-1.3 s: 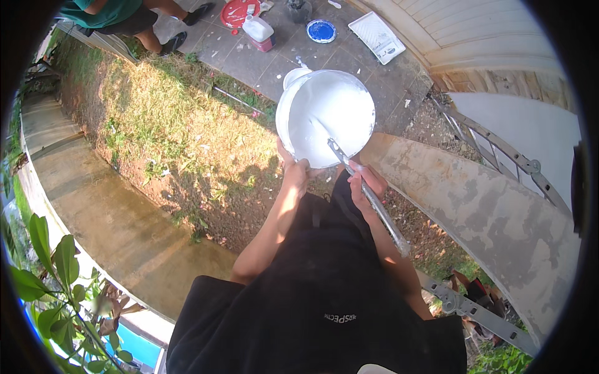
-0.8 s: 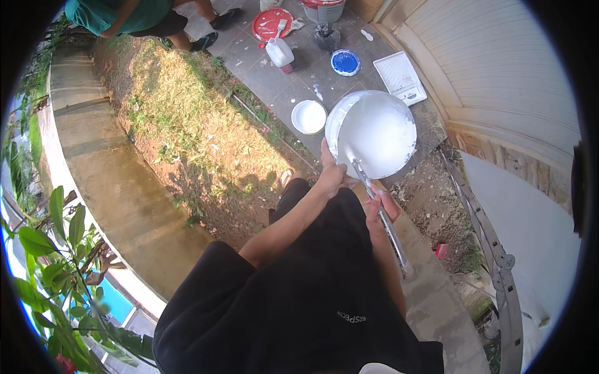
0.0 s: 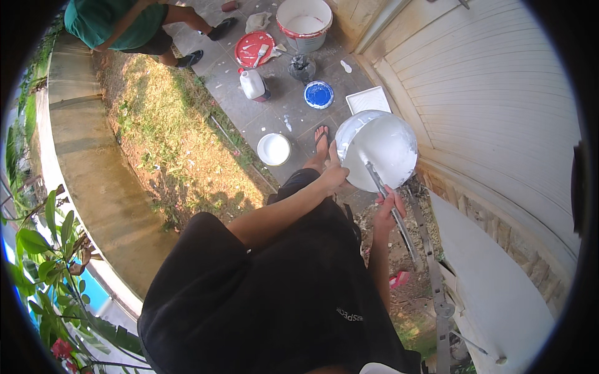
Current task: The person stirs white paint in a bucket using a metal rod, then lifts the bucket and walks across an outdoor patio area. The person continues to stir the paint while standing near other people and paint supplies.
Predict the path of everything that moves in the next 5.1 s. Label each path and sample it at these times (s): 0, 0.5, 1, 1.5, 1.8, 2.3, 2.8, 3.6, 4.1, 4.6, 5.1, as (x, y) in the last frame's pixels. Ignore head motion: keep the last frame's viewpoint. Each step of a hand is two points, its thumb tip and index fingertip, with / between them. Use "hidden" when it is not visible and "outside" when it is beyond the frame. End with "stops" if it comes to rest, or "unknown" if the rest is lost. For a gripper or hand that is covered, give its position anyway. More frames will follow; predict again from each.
large white bucket of paint: (376, 151) (376, 118) (355, 91) (337, 123) (331, 139) (330, 128) (326, 122) (329, 125) stops
metal stirring rod: (389, 203) (404, 156) (401, 132) (394, 135) (377, 151) (357, 121) (339, 115) (355, 109) (357, 125) (357, 125) (359, 111)
left hand: (346, 173)/(332, 141) (353, 148)/(334, 123) (347, 130)/(318, 113) (341, 156)/(315, 151) (333, 163)/(313, 160) (324, 143)/(312, 136) (326, 140)/(314, 139) (328, 146)/(310, 138) (337, 142)/(313, 138) stops
right hand: (391, 196)/(385, 189) (402, 149)/(396, 143) (388, 120)/(381, 119) (380, 130)/(375, 128) (367, 147)/(364, 145) (343, 121)/(341, 124) (335, 109)/(341, 114) (355, 105)/(358, 110) (349, 123)/(354, 126) (350, 122)/(355, 124) (348, 111)/(345, 111)

